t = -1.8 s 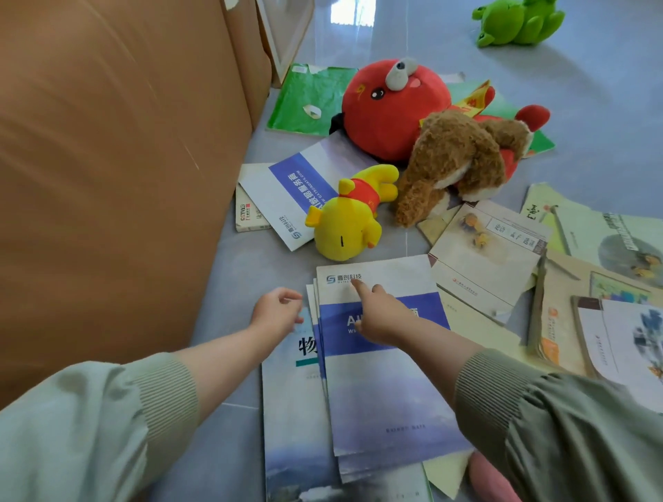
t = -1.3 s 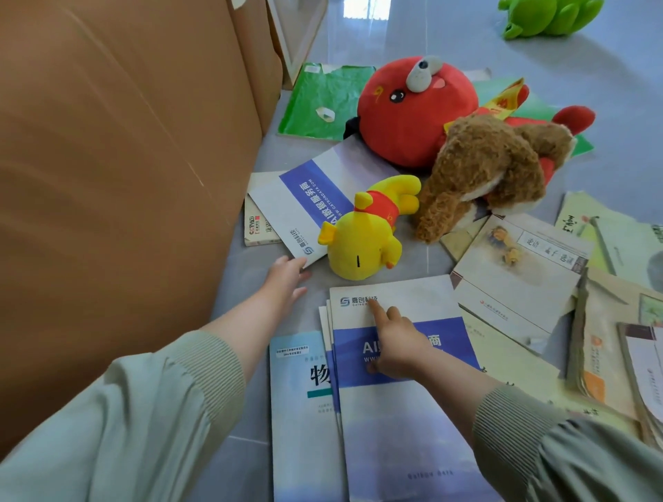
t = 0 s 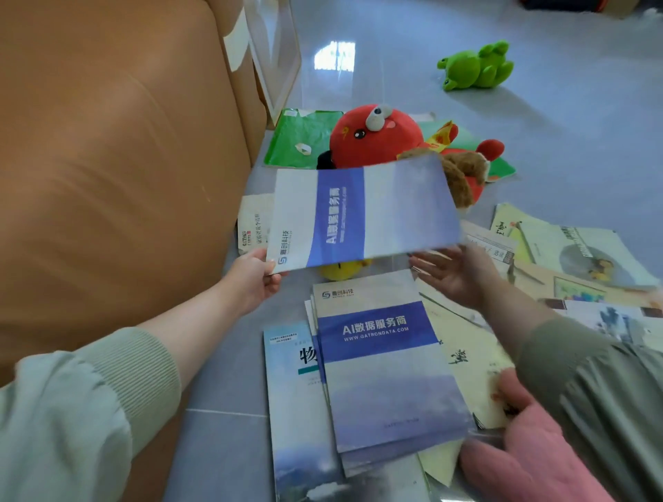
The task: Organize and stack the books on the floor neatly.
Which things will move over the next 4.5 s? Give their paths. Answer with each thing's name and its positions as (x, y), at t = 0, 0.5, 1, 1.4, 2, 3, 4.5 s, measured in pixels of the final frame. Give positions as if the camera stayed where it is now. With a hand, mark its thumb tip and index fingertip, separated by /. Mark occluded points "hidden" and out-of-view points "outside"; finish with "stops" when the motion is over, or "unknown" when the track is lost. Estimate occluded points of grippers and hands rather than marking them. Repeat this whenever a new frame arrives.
blue and white AI brochure: (363, 214) (392, 367) (394, 366) (380, 347) (394, 311) (463, 320) (457, 303)
stack of blue and white AI brochures: (388, 364) (388, 364) (322, 390) (300, 341) (392, 266) hidden hidden
orange chemistry textbook: (570, 288) (570, 288) (570, 288) (570, 288) (570, 288) (570, 288) (584, 278)
left hand: (273, 267)/(282, 249) (292, 302)/(309, 301) (328, 349)/(330, 347) (327, 358)/(322, 346) (348, 311)/(352, 280) (418, 298)/(417, 281) (433, 354)/(437, 300)
right hand: (450, 236)/(424, 243) (419, 335)/(421, 339) (431, 367)/(426, 363) (432, 360)/(411, 346) (433, 316)/(418, 280) (492, 331)/(496, 327) (538, 292)/(541, 288)

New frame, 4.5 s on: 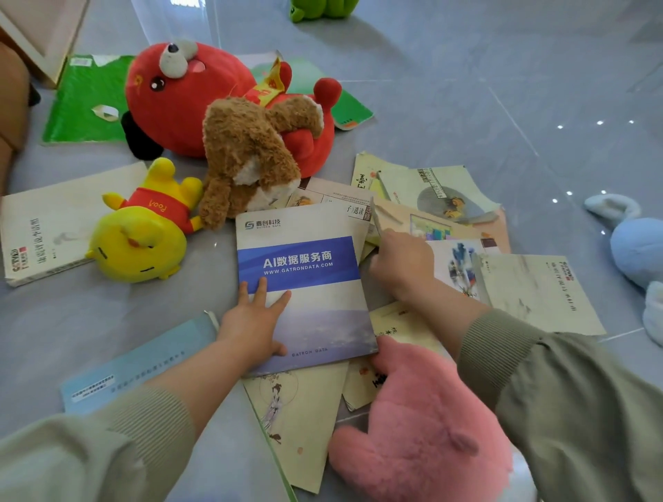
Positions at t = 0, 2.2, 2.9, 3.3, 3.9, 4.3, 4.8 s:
blue and white AI brochure: (304, 285) (290, 283) stops
orange chemistry textbook: (425, 228) (181, 315) (163, 402) (164, 483) (4, 400) outside outside
light blue physics textbook: (197, 424) (197, 424) (197, 424) (108, 498) outside (37, 225) (79, 293)
left hand: (293, 345)/(292, 282) (173, 360)/(185, 326) (107, 389)/(113, 391) (107, 445)/(99, 457) outside outside/(1, 285) (16, 366)/(21, 327)
right hand: (383, 253)/(387, 246) (284, 288)/(325, 246) (244, 337)/(225, 320) (230, 429)/(250, 394) (155, 340)/(148, 324) (104, 307)/(111, 266) (146, 338)/(156, 310)

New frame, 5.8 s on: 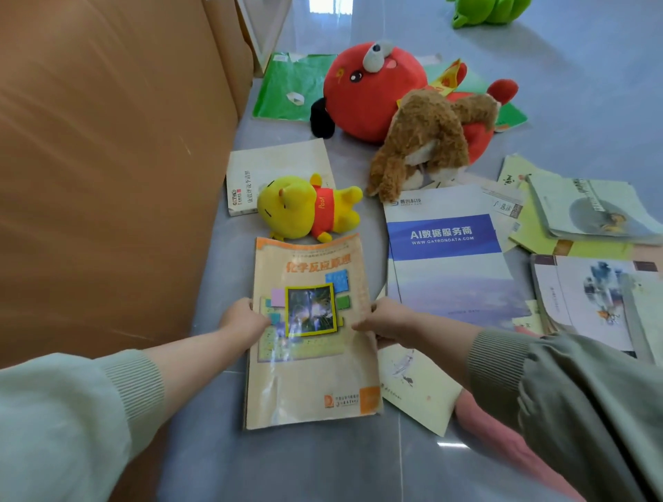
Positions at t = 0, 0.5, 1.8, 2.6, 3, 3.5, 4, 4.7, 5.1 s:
blue and white AI brochure: (451, 254) (447, 254) (332, 234) (309, 334) (305, 328) (321, 337) (355, 271) (327, 245) (324, 258)
orange chemistry textbook: (313, 329) (314, 326) (314, 326) (314, 326) (314, 326) (302, 248) (357, 156) (318, 191) (320, 212)
light blue physics textbook: (351, 326) (371, 365) (371, 365) hidden hidden hidden hidden (319, 178) (320, 197)
left hand: (266, 321)/(260, 313) (372, 292)/(377, 268) (303, 276)/(299, 241) (264, 335)/(257, 338) (258, 325)/(244, 315) (283, 342)/(282, 340) (311, 282)/(304, 255) (279, 253)/(278, 214) (279, 266)/(280, 231)
right hand: (352, 325)/(353, 324) (493, 281)/(514, 264) (385, 261)/(379, 242) (353, 340)/(353, 335) (373, 325)/(370, 332) (360, 339)/(363, 342) (387, 302)/(392, 275) (363, 253)/(365, 218) (360, 264)/(359, 238)

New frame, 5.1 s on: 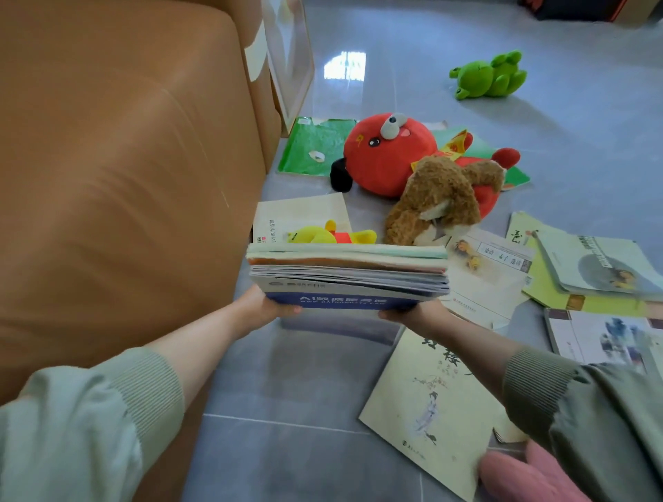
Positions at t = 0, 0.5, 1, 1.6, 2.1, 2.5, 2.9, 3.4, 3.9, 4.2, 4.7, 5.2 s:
blue and white AI brochure: (344, 305) (365, 311) (370, 390) (370, 396) (352, 383) stops
orange chemistry textbook: (347, 265) (347, 207) (361, 250) (374, 291) (378, 293) (378, 293) (378, 293) hidden hidden hidden hidden hidden
green math textbook with purple stripe: (314, 147) (314, 147) (314, 147) (314, 147) (314, 147) (314, 147) (314, 147) (314, 147) (319, 150) (330, 154) (337, 152) (337, 157)
red plush dog: (404, 156) (404, 156) (404, 156) (404, 156) (404, 156) (404, 156) (404, 156) (407, 156) (407, 180) (422, 184) (482, 190) (486, 196)
brown plush bear: (437, 197) (437, 197) (437, 197) (437, 197) (437, 197) (437, 197) (435, 203) (412, 238) stops
left hand: (304, 314)/(307, 280) (329, 315)/(333, 299) (341, 384)/(337, 376) (362, 338)/(350, 310) (370, 327)/(362, 304) (432, 242)/(434, 245) (396, 176)/(399, 185) (323, 157)/(326, 156) (300, 163)/(285, 163) (314, 172)/(293, 172) (334, 182)/(315, 159) (318, 168)/(309, 176)
right hand: (381, 314)/(380, 289) (412, 332)/(405, 323) (425, 405)/(423, 396) (401, 327)/(410, 310) (410, 328)/(411, 323) (501, 213)/(499, 215) (461, 152)/(461, 147) (355, 137)/(355, 112) (358, 153)/(362, 136) (367, 156)/(375, 145) (410, 164)/(412, 173) (367, 184)/(375, 174)

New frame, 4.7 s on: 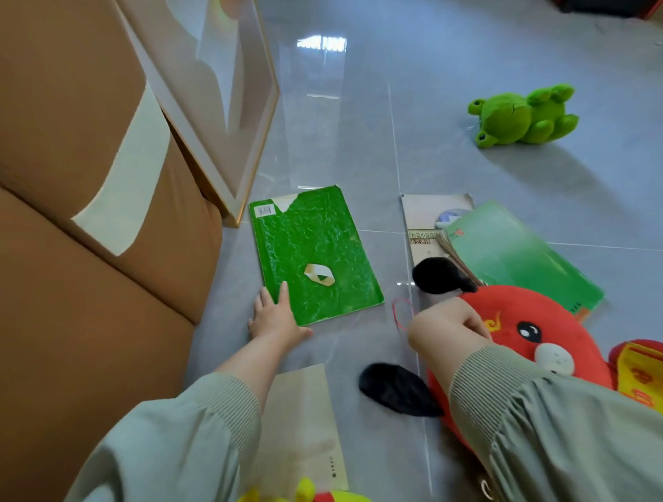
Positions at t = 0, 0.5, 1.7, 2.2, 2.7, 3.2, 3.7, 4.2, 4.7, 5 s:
green math textbook with purple stripe: (315, 255) (314, 261) (298, 343) (324, 360) (327, 354) (335, 353) stops
green math textbook with orange stripe: (518, 257) (518, 257) (518, 257) (518, 257) (518, 257) (518, 257) (518, 269) (510, 263) (396, 308) (339, 377)
red plush dog: (544, 357) (547, 362) (547, 362) (547, 362) (550, 371) outside outside stops
left hand: (310, 326)/(280, 279) (284, 300)/(272, 303) (250, 366)/(252, 357) (300, 404)/(256, 358) (360, 385)/(355, 350) (388, 367)/(393, 322) (389, 395)/(404, 344) (383, 386)/(393, 342) (250, 320)/(306, 340) (279, 412)/(290, 398)
right hand: (438, 332)/(438, 338) (363, 338)/(374, 303) (412, 309)/(451, 270) (392, 384)/(385, 381) (443, 343)/(433, 323) (545, 394)/(546, 380) (510, 320)/(516, 287) (520, 303)/(512, 292) (492, 351)/(471, 338) (449, 353)/(452, 327)

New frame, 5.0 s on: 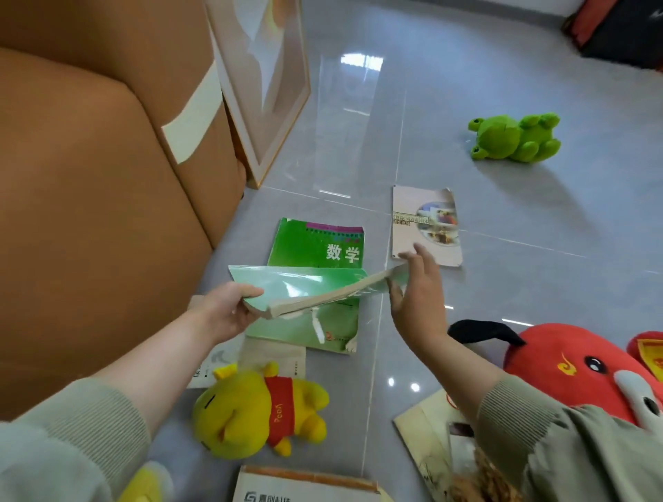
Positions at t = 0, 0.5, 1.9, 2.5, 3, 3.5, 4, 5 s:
blue and white AI brochure: (300, 491) (300, 491) (300, 491) (300, 491) (300, 491) (300, 491) outside (281, 465)
green math textbook with purple stripe: (316, 254) (316, 254) (348, 253) (367, 275) hidden hidden hidden hidden
green math textbook with orange stripe: (311, 290) (290, 260) (410, 294) (444, 333) outside outside outside outside
left hand: (262, 296)/(271, 288) (269, 299)/(278, 288) (351, 303)/(355, 276) (388, 306)/(376, 307) (387, 437)/(369, 414) outside outside outside
right hand: (391, 278)/(398, 261) (356, 275)/(371, 249) (427, 322)/(429, 303) (451, 330)/(447, 332) (453, 480)/(452, 467) outside outside outside

